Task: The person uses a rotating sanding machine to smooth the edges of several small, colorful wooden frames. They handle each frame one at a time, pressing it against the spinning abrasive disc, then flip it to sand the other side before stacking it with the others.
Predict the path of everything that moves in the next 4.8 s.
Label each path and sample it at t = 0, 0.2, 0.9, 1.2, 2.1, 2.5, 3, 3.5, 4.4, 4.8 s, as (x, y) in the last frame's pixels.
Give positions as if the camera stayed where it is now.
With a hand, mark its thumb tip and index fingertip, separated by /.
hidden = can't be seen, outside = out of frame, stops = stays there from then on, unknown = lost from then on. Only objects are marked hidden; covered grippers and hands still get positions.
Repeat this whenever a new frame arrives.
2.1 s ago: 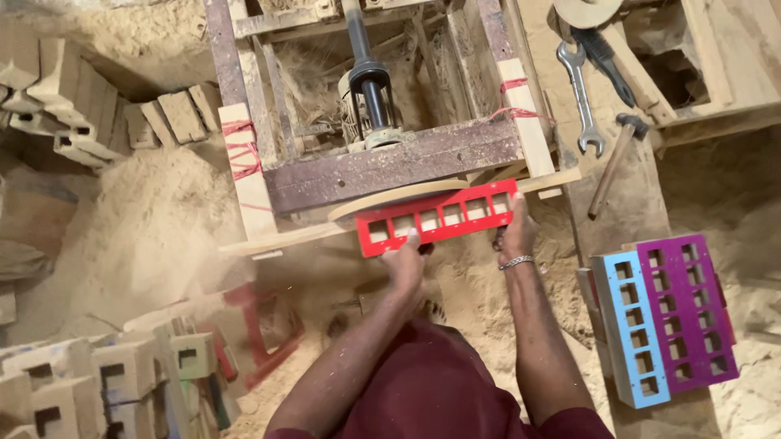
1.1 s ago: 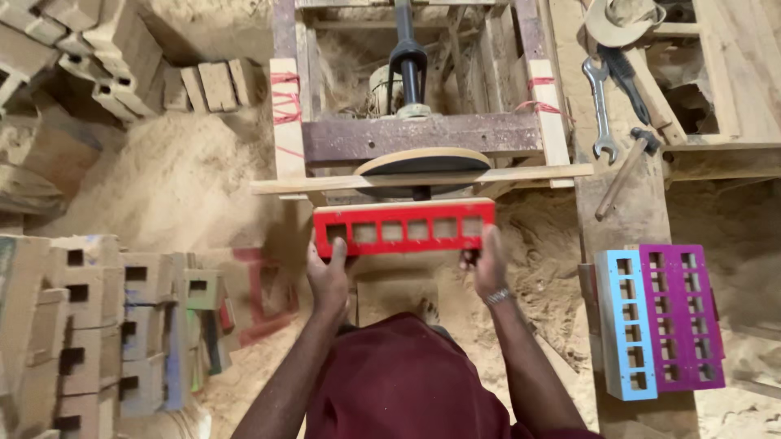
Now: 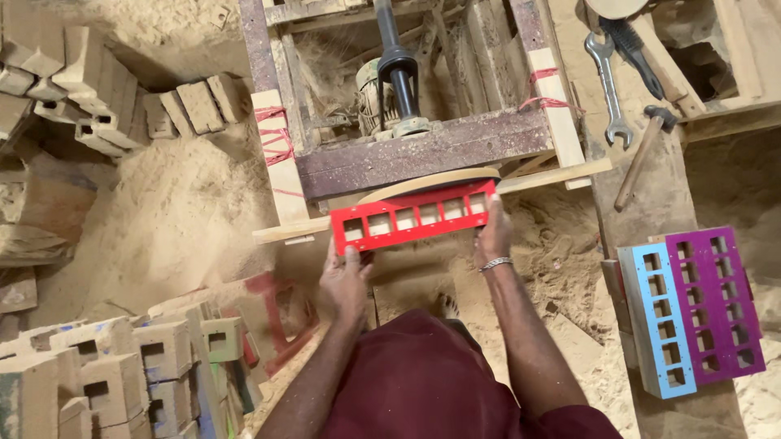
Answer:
red-faced wooden frame with six square holes: (415, 216) (450, 212) (530, 190) (578, 235) (439, 283) (435, 281) (478, 269) (514, 254) (455, 285) (440, 280)
left hand: (350, 249)/(333, 233) (388, 242)/(370, 226) (473, 216)/(451, 202) (486, 272)/(454, 251) (416, 249)/(424, 244) (414, 250)/(421, 249) (459, 236)/(464, 233) (496, 221)/(495, 220) (435, 252)/(441, 253) (420, 243)/(425, 244)
right hand: (498, 198)/(486, 199) (531, 193)/(513, 207) (612, 169)/(591, 189) (671, 230)/(662, 230) (448, 241)/(431, 243) (440, 239)/(426, 244) (486, 228)/(471, 230) (522, 213)/(504, 220) (465, 244)/(449, 248) (446, 235)/(436, 244)

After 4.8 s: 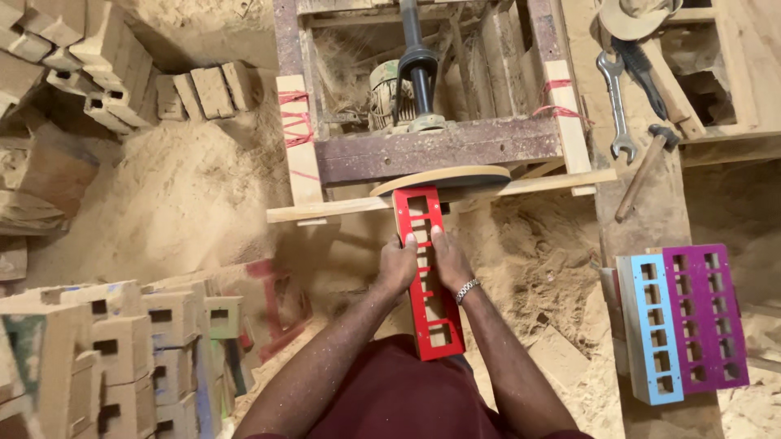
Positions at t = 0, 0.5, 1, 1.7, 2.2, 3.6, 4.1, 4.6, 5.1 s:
red-faced wooden frame with six square holes: (428, 272) (467, 260) (505, 241) (400, 269) (347, 211) (496, 188) (514, 251) (406, 217) (390, 204)
left hand: (411, 234)/(416, 236) (453, 227)/(457, 231) (493, 208)/(486, 213) (359, 277)/(352, 261) (317, 225)/(315, 221) (469, 201)/(466, 208) (466, 269)/(456, 248) (367, 233)/(367, 226) (359, 218)/(357, 212)
right hand: (437, 228)/(427, 237) (480, 222)/(467, 229) (519, 200)/(502, 216) (489, 273)/(487, 256) (425, 200)/(412, 220) (579, 173)/(559, 189) (615, 268)/(577, 249) (490, 208)/(473, 224) (472, 191)/(456, 198)

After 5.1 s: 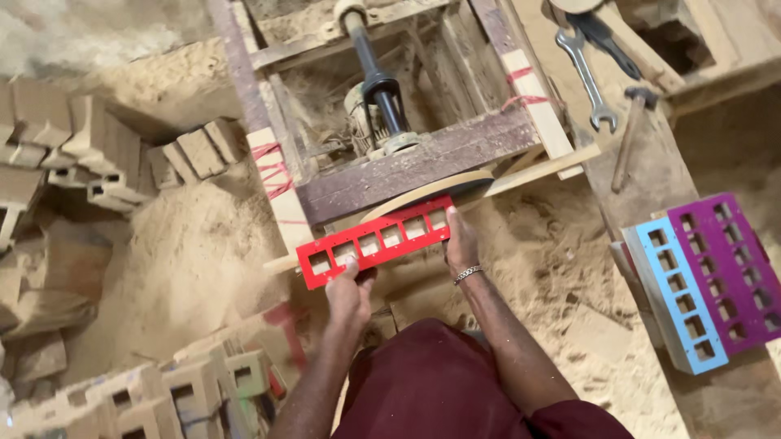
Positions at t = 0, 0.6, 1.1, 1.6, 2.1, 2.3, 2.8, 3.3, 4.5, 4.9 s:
red-faced wooden frame with six square holes: (377, 241) (450, 217) (493, 187) (536, 288) (456, 299) (439, 292) (439, 285) (473, 267) (503, 296) (445, 282)
left hand: (351, 262)/(348, 255) (427, 235)/(430, 236) (468, 204)/(466, 207) (489, 301)/(460, 271) (431, 273)/(434, 270) (409, 265)/(424, 263) (413, 256)/(423, 260) (450, 239)/(454, 243) (493, 302)/(482, 274) (420, 257)/(426, 261)
right hand: (453, 210)/(441, 218) (532, 182)/(514, 187) (575, 154)/(562, 179) (535, 314)/(543, 273) (456, 254)/(438, 250) (432, 242)/(419, 253) (433, 236)/(429, 253) (469, 218)/(461, 234) (520, 285)/(505, 265) (439, 231)/(427, 246)

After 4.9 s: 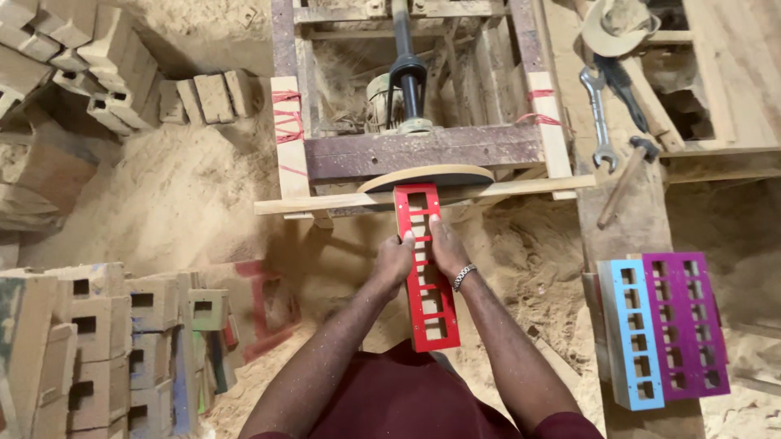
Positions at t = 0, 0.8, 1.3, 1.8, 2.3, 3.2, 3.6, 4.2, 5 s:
red-faced wooden frame with six square holes: (427, 267) (461, 253) (483, 273) (475, 322) (489, 336) (385, 207) (382, 189) (450, 184) (604, 214)
left hand: (410, 236)/(414, 244) (448, 223)/(447, 233) (464, 255)/(467, 251) (407, 307)/(418, 309) (402, 312)/(418, 307) (353, 211)/(364, 208) (353, 190)/(363, 197) (427, 189)/(432, 201) (470, 250)/(479, 248)
right hand: (435, 216)/(419, 230) (471, 210)/(461, 223) (542, 249)/(514, 250) (511, 357)/(533, 318) (549, 381)/(578, 335) (458, 197)/(440, 199) (453, 184)/(438, 191) (522, 182)/(509, 187) (632, 229)/(617, 219)

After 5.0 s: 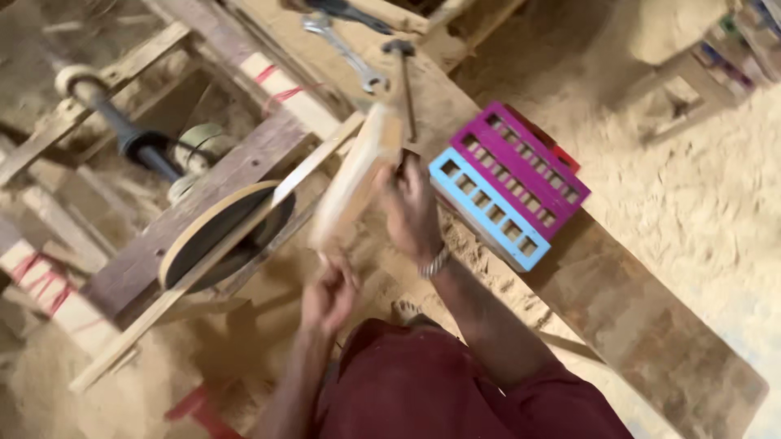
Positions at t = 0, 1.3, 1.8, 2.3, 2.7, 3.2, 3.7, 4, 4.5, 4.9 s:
red-faced wooden frame with six square holes: (358, 179) (482, 178) stops
dark blue-faced wooden frame with six square holes: hidden hidden outside hidden hidden hidden (233, 409) (304, 418) (243, 400) (163, 358)
left hand: (327, 263)/(335, 254) outside/(277, 410) outside unknown
right hand: (390, 174)/(386, 166) (405, 245)/(396, 221) (364, 342)/(357, 327) (362, 405)/(365, 388) (335, 387)/(326, 366) (294, 435)/(285, 408) (358, 395)/(322, 371) (394, 386)/(360, 355) (330, 357)/(308, 325) (251, 288)/(260, 308)

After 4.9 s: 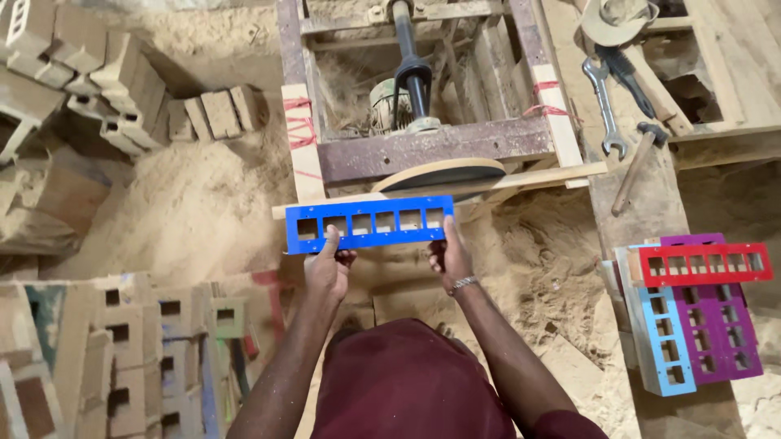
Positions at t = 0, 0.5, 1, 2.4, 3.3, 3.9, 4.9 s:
dark blue-faced wooden frame with six square holes: (370, 223) (342, 212) (369, 206) (467, 187) (569, 198) (500, 297) (495, 308)
left hand: (332, 228)/(334, 235) (312, 227)/(314, 227) (341, 225)/(342, 225) (429, 209)/(431, 216) (499, 219)/(498, 218) (423, 303)/(427, 274) (463, 370)/(460, 338)
right hand: (450, 217)/(437, 237) (420, 200)/(409, 218) (449, 196)/(439, 204) (533, 183)/(516, 187) (623, 193)/(595, 204) (604, 329)/(581, 264) (567, 306)/(563, 285)

